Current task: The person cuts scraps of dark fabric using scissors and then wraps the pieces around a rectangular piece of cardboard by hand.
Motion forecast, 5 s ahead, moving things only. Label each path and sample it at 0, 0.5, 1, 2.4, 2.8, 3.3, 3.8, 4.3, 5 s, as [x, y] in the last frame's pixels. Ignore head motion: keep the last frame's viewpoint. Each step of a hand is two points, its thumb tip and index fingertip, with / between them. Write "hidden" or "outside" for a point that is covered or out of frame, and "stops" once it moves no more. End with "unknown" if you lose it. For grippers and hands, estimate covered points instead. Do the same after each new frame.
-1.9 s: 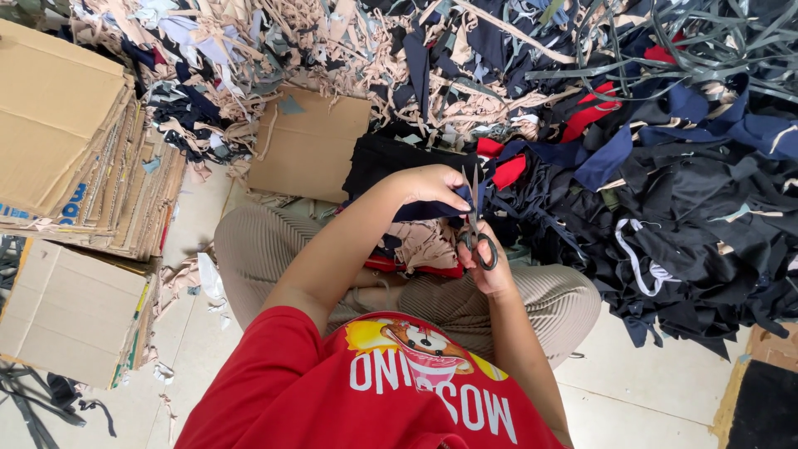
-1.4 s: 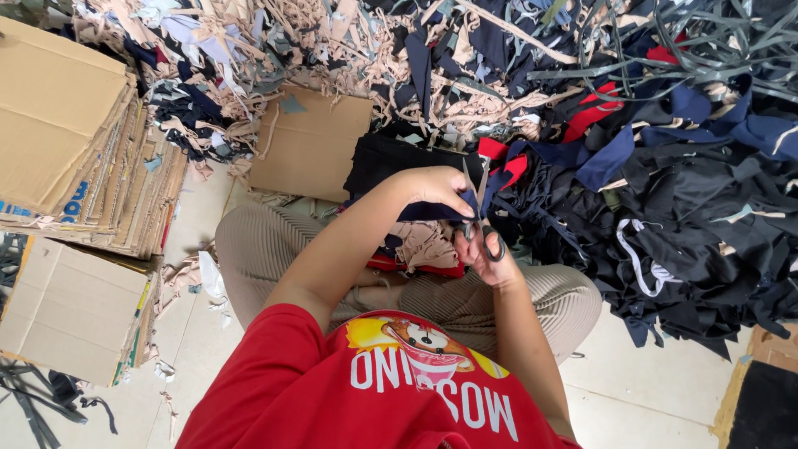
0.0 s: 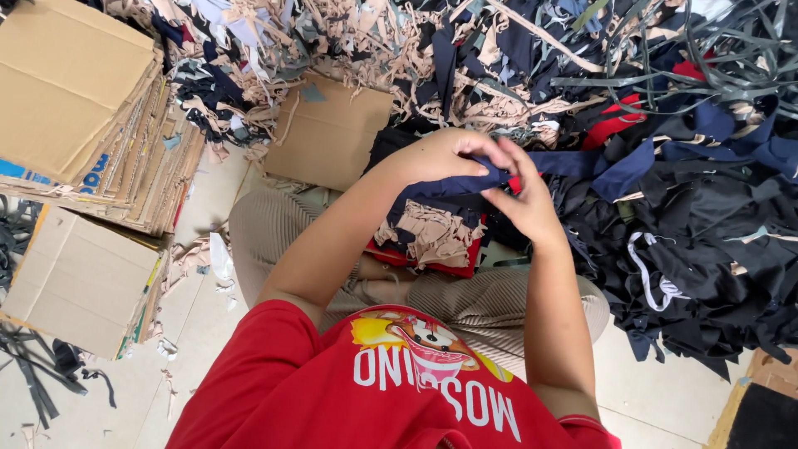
black-handled scissors: [552, 224] [549, 223] [547, 222] [547, 222] [547, 222] [547, 222] [565, 227] [591, 234] [535, 216]
short navy fabric strip: [455, 183] [433, 171] [475, 180] [456, 211] stops
long navy fabric strip: [617, 172] [617, 172] [617, 172] [577, 166] [533, 109] [552, 154] [565, 177] [559, 177] [576, 180]
left hand: [488, 173]/[509, 161] [456, 158]/[448, 132] [386, 174]/[404, 164] [481, 132]/[490, 131] [543, 110]/[546, 91] [526, 149]/[522, 157] [498, 174]/[515, 160] [504, 148]/[519, 125] [499, 182]/[512, 152]
right hand: [485, 193]/[507, 138] [456, 163]/[459, 133] [551, 197]/[545, 186] [496, 159]/[511, 160] [548, 103]/[536, 92] [587, 148]/[588, 136] [529, 249]/[552, 229] [594, 256]/[590, 249] [556, 257]/[513, 220]

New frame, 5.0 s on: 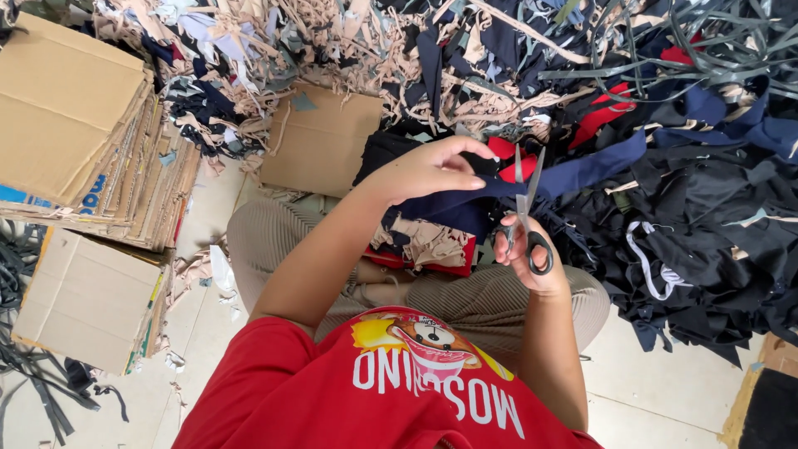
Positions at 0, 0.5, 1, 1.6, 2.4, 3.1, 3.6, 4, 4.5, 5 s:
black-handled scissors: [524, 215] [531, 212] [565, 192] [537, 209] stops
short navy fabric strip: hidden hidden [498, 160] [426, 158] [415, 231] [416, 225] [416, 216] [432, 210] stops
long navy fabric strip: [561, 177] [586, 174] [589, 147] [545, 129] [545, 129] [545, 129] [545, 129] [545, 129] [561, 128] [593, 84]
left hand: [478, 185]/[491, 154] [526, 205]/[515, 214] [514, 167]/[514, 158] [448, 153]/[449, 124] [360, 202]/[356, 200] [353, 208]/[349, 206] [371, 201]/[371, 200] [447, 197]/[445, 190] [473, 103]/[478, 95] [513, 122]/[512, 124]
right hand: [545, 255]/[502, 219] [565, 249]/[506, 212] [566, 214]/[545, 189] [546, 221]/[549, 219] [469, 246]/[476, 222] [480, 233]/[490, 218] [464, 225]/[465, 221] [462, 201]/[462, 198] [540, 131]/[544, 138] [664, 70]/[643, 59]

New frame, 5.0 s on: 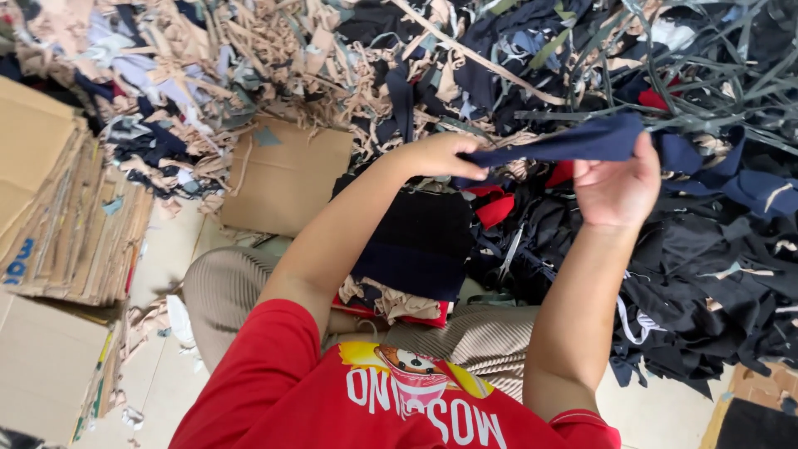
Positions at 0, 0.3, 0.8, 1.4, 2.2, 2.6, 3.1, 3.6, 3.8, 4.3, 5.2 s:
black-handled scissors: [511, 249] [511, 249] [511, 249] [511, 249] [515, 256] [516, 259] [503, 303] [491, 275] [492, 277] [490, 277] [521, 249]
long navy fabric strip: [567, 143] [508, 211] [443, 286] [444, 283] [500, 247] [500, 232] [502, 235] [502, 238] [465, 264] [467, 277] [469, 260]
left hand: [485, 176]/[484, 175] [380, 189]/[377, 185] [332, 273]/[327, 259] [316, 243]/[316, 236] [491, 256]/[489, 244] [490, 248]/[492, 226] [484, 255]/[489, 224] [474, 259]/[483, 213] [480, 265]/[485, 245] [482, 282]/[480, 275] [456, 277]/[463, 258]
right hand: [640, 134]/[619, 118] [605, 214]/[603, 190] [505, 287]/[499, 273] [505, 288]/[499, 276] [498, 271]/[521, 252] [507, 284]/[517, 279] [517, 332]/[492, 308] [495, 303]/[477, 278] [500, 310]/[477, 283] [504, 300]/[483, 294] [515, 256]/[513, 242]

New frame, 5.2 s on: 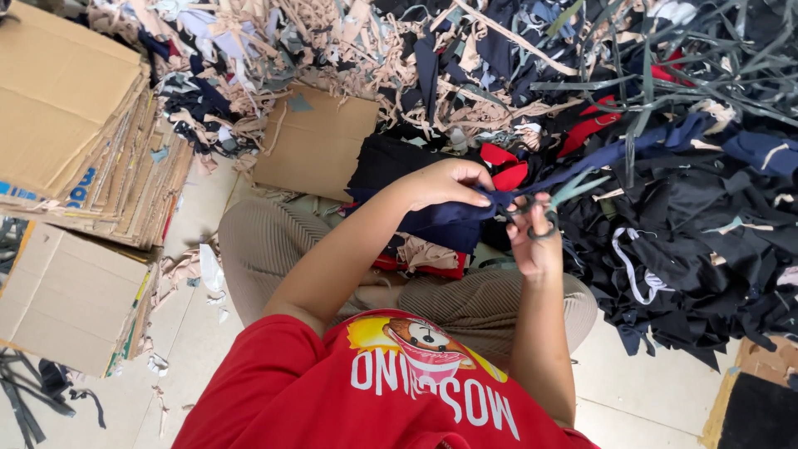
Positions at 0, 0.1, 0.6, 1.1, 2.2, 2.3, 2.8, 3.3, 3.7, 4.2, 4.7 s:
black-handled scissors: [544, 205] [543, 202] [506, 191] [477, 217] [606, 149] [615, 147] [674, 150] [579, 252] [549, 243] [542, 233] [598, 183]
long navy fabric strip: [499, 200] [504, 204] [480, 198] [449, 220] [503, 176] [509, 175] [538, 167] [509, 184] [524, 201] [513, 234] [517, 214]
left hand: [489, 207]/[495, 192] [490, 215]/[497, 200] [495, 159]/[496, 158] [504, 206]/[515, 182] [525, 176]/[523, 169] [535, 186]/[533, 172] [550, 172]/[561, 164] [534, 170]/[548, 150] [533, 200]/[554, 144] [539, 227]/[525, 217] [558, 188]/[554, 185]
right hand: [538, 207]/[537, 196] [532, 197]/[533, 195] [460, 218]/[478, 208] [440, 246]/[450, 219] [539, 159]/[571, 156] [544, 154]/[576, 152] [586, 157]/[631, 143] [605, 296]/[556, 259] [569, 297]/[525, 244] [557, 284]/[522, 227] [610, 216]/[575, 181]

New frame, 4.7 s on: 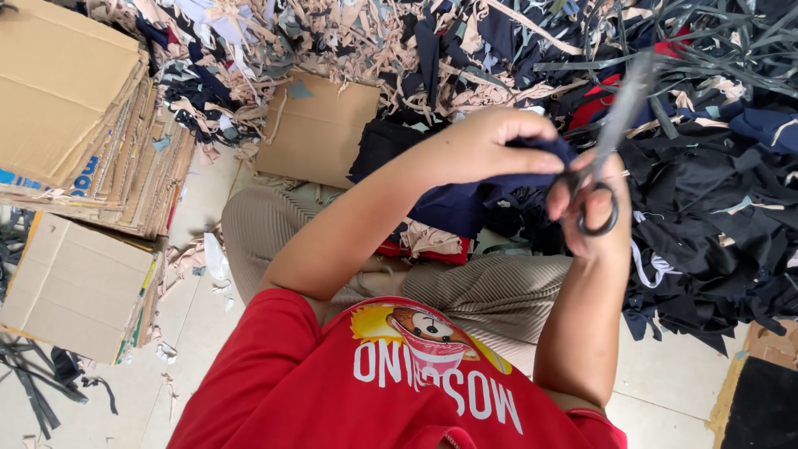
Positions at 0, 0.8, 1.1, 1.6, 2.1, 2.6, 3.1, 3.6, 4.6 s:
black-handled scissors: [598, 162] [542, 176] [523, 174] [517, 175] [509, 177] stops
long navy fabric strip: [511, 185] [519, 130] [493, 133] [461, 112] [416, 110] [411, 109] [411, 109] [423, 94] [414, 102]
short navy fabric strip: hidden hidden hidden hidden [436, 204] [434, 204] [412, 195] stops
left hand: [557, 166]/[553, 164] [553, 98]/[567, 88] [531, 107]/[545, 90] [531, 104]/[535, 98] [424, 86]/[415, 82] [433, 113]/[438, 104] [369, 161]/[370, 177] [404, 128]/[403, 122] [409, 85]/[417, 84]
right hand: [611, 194]/[576, 161] [527, 199]/[550, 176] [543, 185]/[537, 174] [468, 158]/[477, 116] [477, 103]/[496, 48] [440, 190]/[452, 190] [401, 172]/[396, 163] [474, 111]/[473, 110] [474, 157]/[467, 145]

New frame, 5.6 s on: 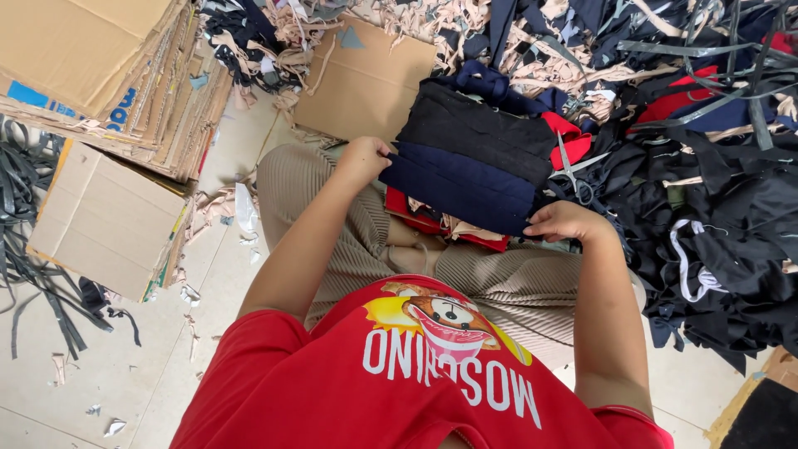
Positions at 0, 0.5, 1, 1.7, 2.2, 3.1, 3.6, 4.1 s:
short navy fabric strip: [486, 85] [486, 85] [501, 89] [559, 65] [503, 156] [455, 211] [465, 211] [465, 211]
left hand: [386, 161]/[387, 153] [426, 174]/[425, 173] [492, 79]/[496, 78] [574, 46]/[572, 54] [463, 103]/[463, 85] [374, 185]/[379, 179] [444, 145]/[451, 140] [490, 67]/[495, 71]
right hand: [522, 233]/[530, 222] [503, 222]/[504, 217] [504, 85]/[504, 77] [635, 49]/[538, 56] [522, 185]/[523, 173] [512, 243]/[521, 232] [526, 167]/[530, 161] [510, 89]/[508, 82]

